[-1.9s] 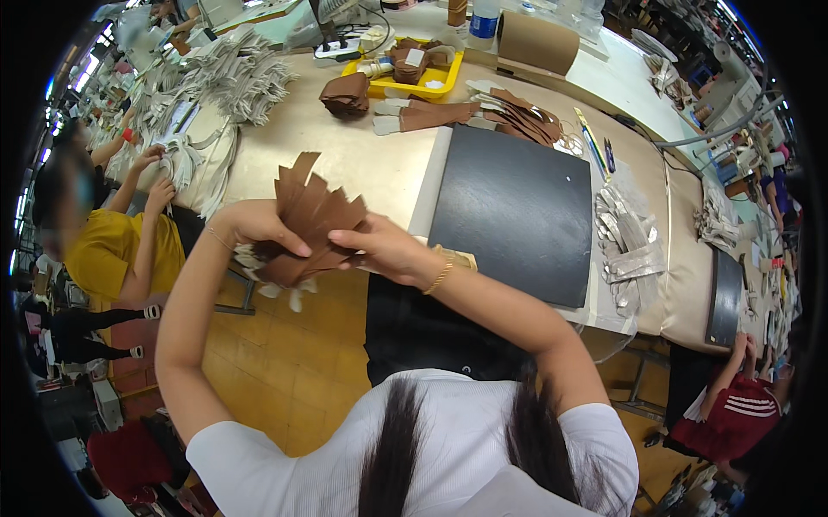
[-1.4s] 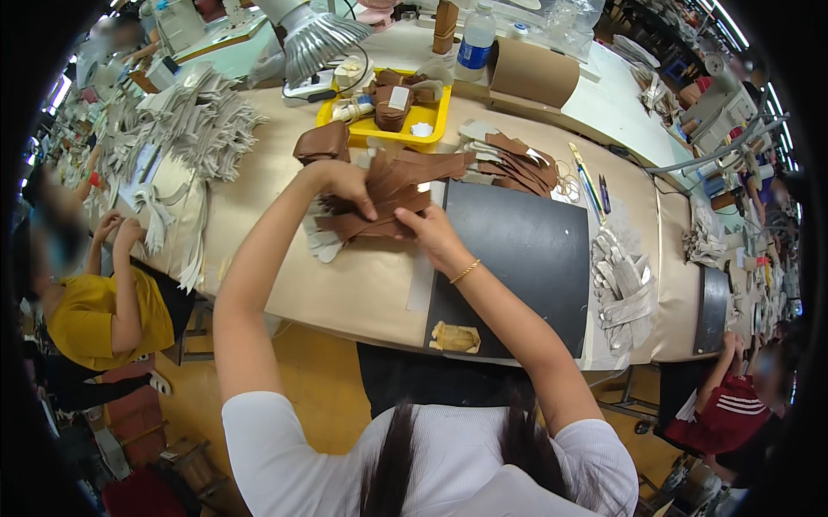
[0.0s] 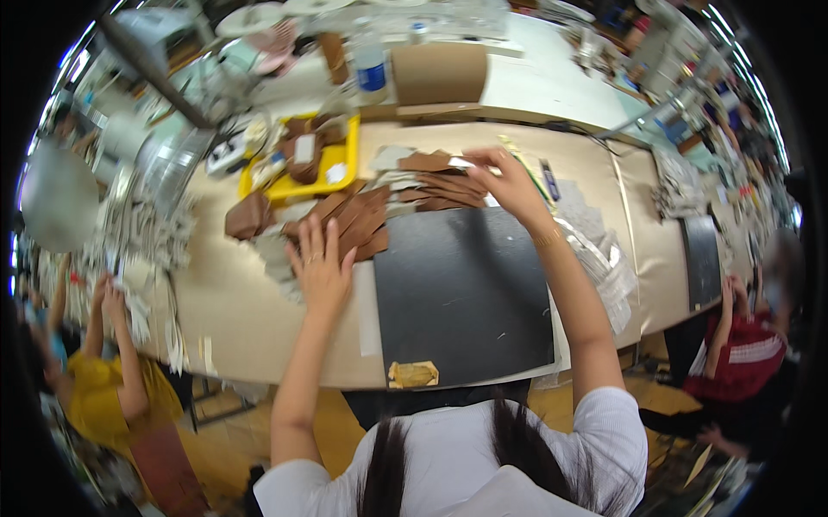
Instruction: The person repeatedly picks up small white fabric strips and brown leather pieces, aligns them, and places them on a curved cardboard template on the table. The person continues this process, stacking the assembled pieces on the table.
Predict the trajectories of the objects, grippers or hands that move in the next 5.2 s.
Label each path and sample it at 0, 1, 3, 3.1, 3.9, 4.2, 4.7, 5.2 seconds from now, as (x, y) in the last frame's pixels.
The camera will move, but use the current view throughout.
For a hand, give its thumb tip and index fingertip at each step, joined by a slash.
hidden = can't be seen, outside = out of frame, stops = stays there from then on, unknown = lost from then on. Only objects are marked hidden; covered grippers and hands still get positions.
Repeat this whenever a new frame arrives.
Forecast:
curved cardboard template: (440, 74) (486, 239) (467, 338) stops
silvery white fabric strip: hidden hidden hidden hidden (592, 287) (494, 353) (468, 355) (469, 355)
left hand: (350, 252)/(331, 221) (403, 300)/(384, 266) (383, 166)/(367, 168) (383, 164)/(368, 168) (449, 343)/(445, 333) (445, 346)/(450, 337) (433, 338)/(453, 340) unknown
right hand: (470, 170)/(468, 156) (494, 127)/(494, 170) (670, 293)/(673, 287) (677, 292)/(680, 286) (593, 301)/(589, 295) (518, 346)/(519, 346) (484, 349)/(492, 349) (485, 352)/(493, 348)

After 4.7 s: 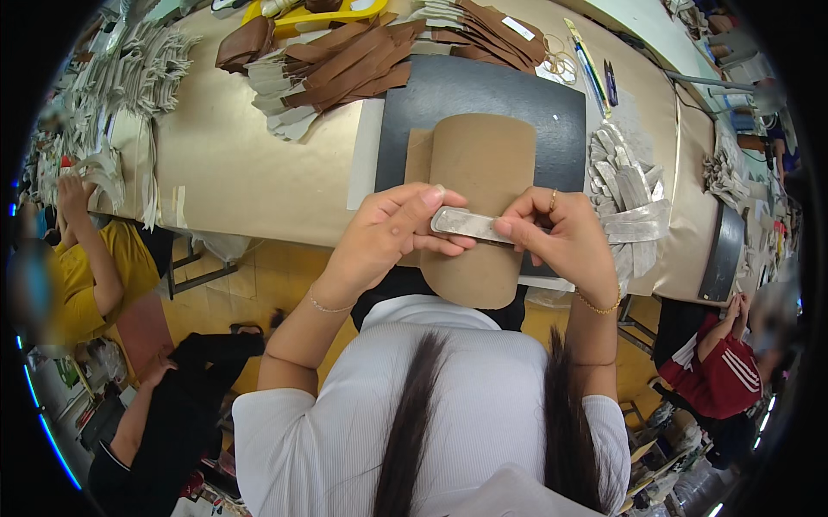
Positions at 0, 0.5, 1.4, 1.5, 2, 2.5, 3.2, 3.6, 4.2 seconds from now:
brown leather strip with grey tip: hidden hidden (495, 224) (495, 224) (495, 229) (488, 232) (478, 235) (472, 243) (449, 265)
silvery white fabric strip: (476, 226) (476, 228) (484, 234) (484, 234) (484, 237) (484, 242) (478, 244) (482, 248) (472, 252)
right hand: (499, 224)/(507, 229) (499, 229)/(508, 227) (503, 238)/(517, 237) (501, 238)/(518, 237) (498, 238)/(526, 235) (512, 247)/(530, 246) (507, 243)/(528, 246) (530, 244)/(539, 249) (515, 244)/(517, 248)

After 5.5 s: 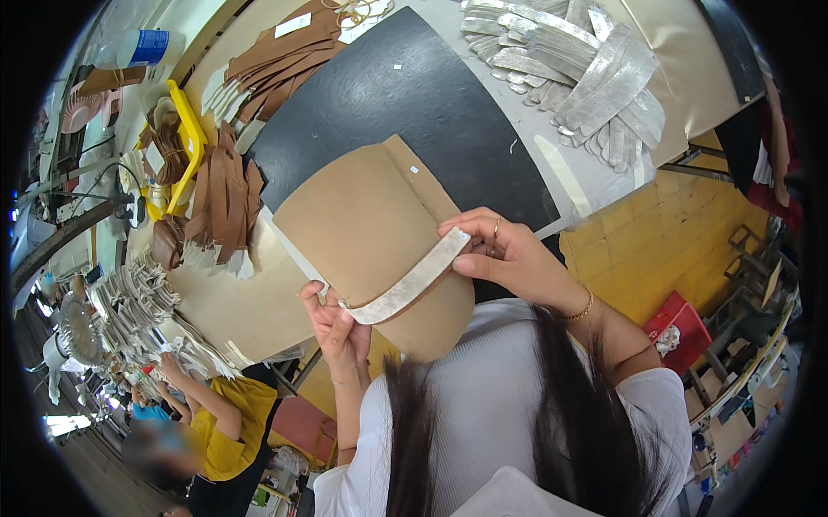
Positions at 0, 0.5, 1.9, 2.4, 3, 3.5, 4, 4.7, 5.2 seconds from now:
brown leather strip with grey tip: (414, 296) (411, 274) hidden (424, 267) (388, 116) (348, 98) stops
silvery white fabric strip: (414, 283) (412, 280) (389, 281) (428, 275) (386, 155) (339, 94) stops
left hand: (348, 312)/(315, 282) (345, 312)/(308, 281) (361, 303)/(330, 275) (363, 298)/(336, 266) (276, 221)/(264, 184) (273, 126)/(265, 121) (223, 79)/(215, 90) (224, 82)/(218, 90) (158, 156)/(159, 126)
right hand: (459, 265)/(444, 236) (469, 275)/(456, 249) (425, 365)/(370, 307) (486, 293)/(457, 204) (581, 147)/(516, 108) (585, 117)/(568, 99) (619, 91)/(606, 76) (615, 108)/(605, 96) (645, 95)/(647, 95)

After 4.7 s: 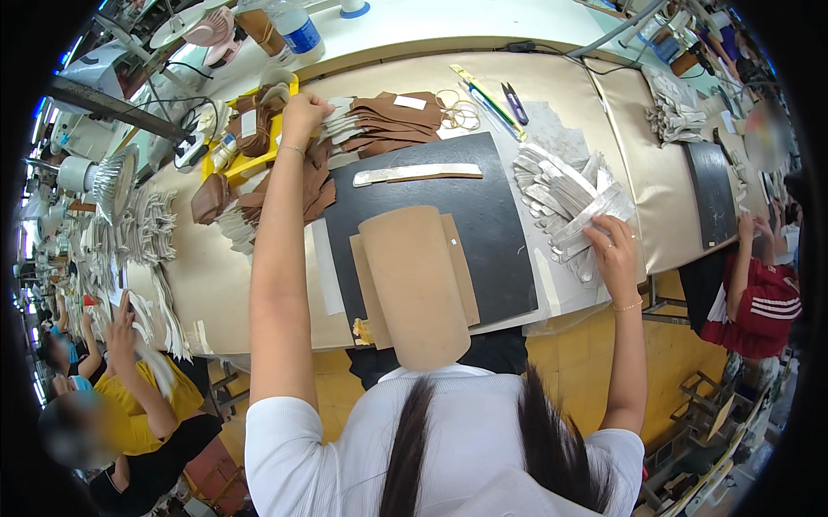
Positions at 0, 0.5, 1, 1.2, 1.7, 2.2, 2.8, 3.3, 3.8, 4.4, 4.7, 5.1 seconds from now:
brown leather strip with grey tip: hidden (410, 108) (443, 311) (443, 299) hidden hidden hidden (444, 306) (433, 316) (429, 322) (416, 325) (409, 324)
silvery white fabric strip: hidden hidden (561, 257) (424, 316) (422, 317) (429, 316) (427, 318) (433, 317) (427, 324) (430, 328) (424, 329) (416, 330)
left hand: (333, 108)/(323, 110) (343, 123)/(347, 106) (382, 309)/(391, 301) (371, 297)/(399, 304) (396, 324)/(404, 304) (394, 324)/(400, 303) (390, 322)/(382, 297) (385, 323)/(371, 299) (372, 323)/(358, 300) (370, 323)/(354, 297) stops
right hand: (596, 241)/(591, 231) (619, 233)/(620, 232) (573, 251)/(570, 240) (453, 307)/(459, 303) (432, 312)/(445, 311) (439, 317)/(446, 308) (437, 314)/(450, 306) (445, 314)/(465, 300) (454, 313)/(464, 306) (459, 312)/(467, 297) (471, 300)/(471, 285) (460, 304)/(469, 290)

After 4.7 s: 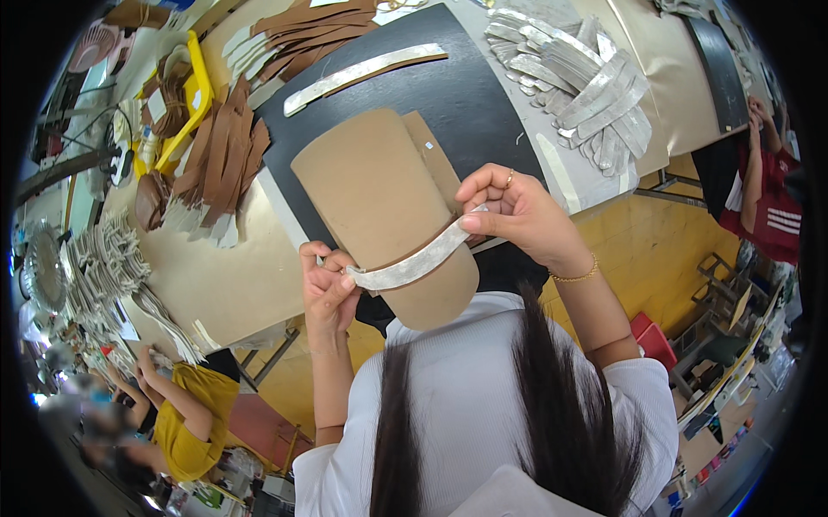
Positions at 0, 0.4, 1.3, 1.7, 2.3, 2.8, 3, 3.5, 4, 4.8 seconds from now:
brown leather strip with grey tip: (409, 256) (400, 257) (430, 214) (399, 246) (420, 260) (410, 189) (372, 78) (364, 79) stops
silvery white fabric strip: (417, 265) (407, 268) (435, 227) (403, 260) (417, 251) (407, 177) (368, 69) (359, 72) stops
brown leather strip with grey tip: hidden hidden hidden hidden hidden hidden hidden hidden (276, 24) (394, 219)
left hand: (350, 277)/(323, 247) (346, 277)/(319, 246) (343, 277)/(310, 251) (352, 271)/(320, 244) (340, 269)/(319, 241) (293, 223)/(287, 198) (276, 117)/(274, 101) (235, 46)/(229, 55) (222, 19)/(223, 18) (318, 250)/(315, 231)
right hand: (465, 222)/(461, 199) (453, 226)/(461, 204) (382, 361)/(345, 291) (475, 329)/(452, 219) (602, 222)/(557, 142) (603, 117)/(542, 72) (519, 17)/(485, 6) (605, 73)/(587, 52) (634, 117)/(633, 104) (619, 104)/(617, 95)

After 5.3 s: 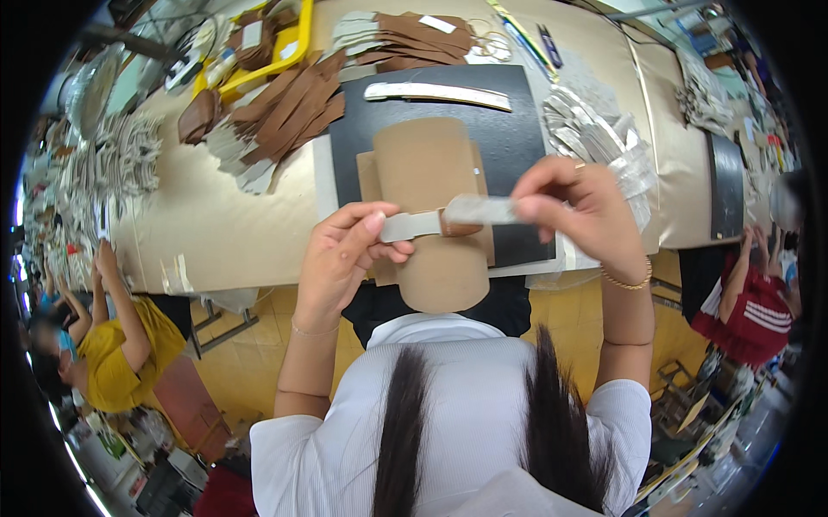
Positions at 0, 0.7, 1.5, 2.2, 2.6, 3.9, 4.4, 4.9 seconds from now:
brown leather strip with grey tip: (446, 224) (449, 218) (451, 213) (446, 218) (443, 223) (421, 263) (462, 217) (428, 230)
silvery white fabric strip: (489, 209) (434, 224) (445, 225) (445, 228) (446, 233) (424, 249) (466, 224) (432, 239)
left hand: (372, 215)/(393, 207) (401, 230)/(409, 209) (390, 233)/(398, 213) (386, 231)/(373, 214) (362, 239)/(345, 217) (365, 244)/(347, 211) (360, 244)/(341, 218) (374, 241)/(359, 215)
right hand: (519, 201)/(521, 198) (448, 220)/(462, 217) (464, 218)/(473, 209) (458, 224)/(476, 199) (490, 226)/(499, 201) (479, 236)/(476, 228) (384, 322)/(376, 237) (499, 288)/(489, 212)

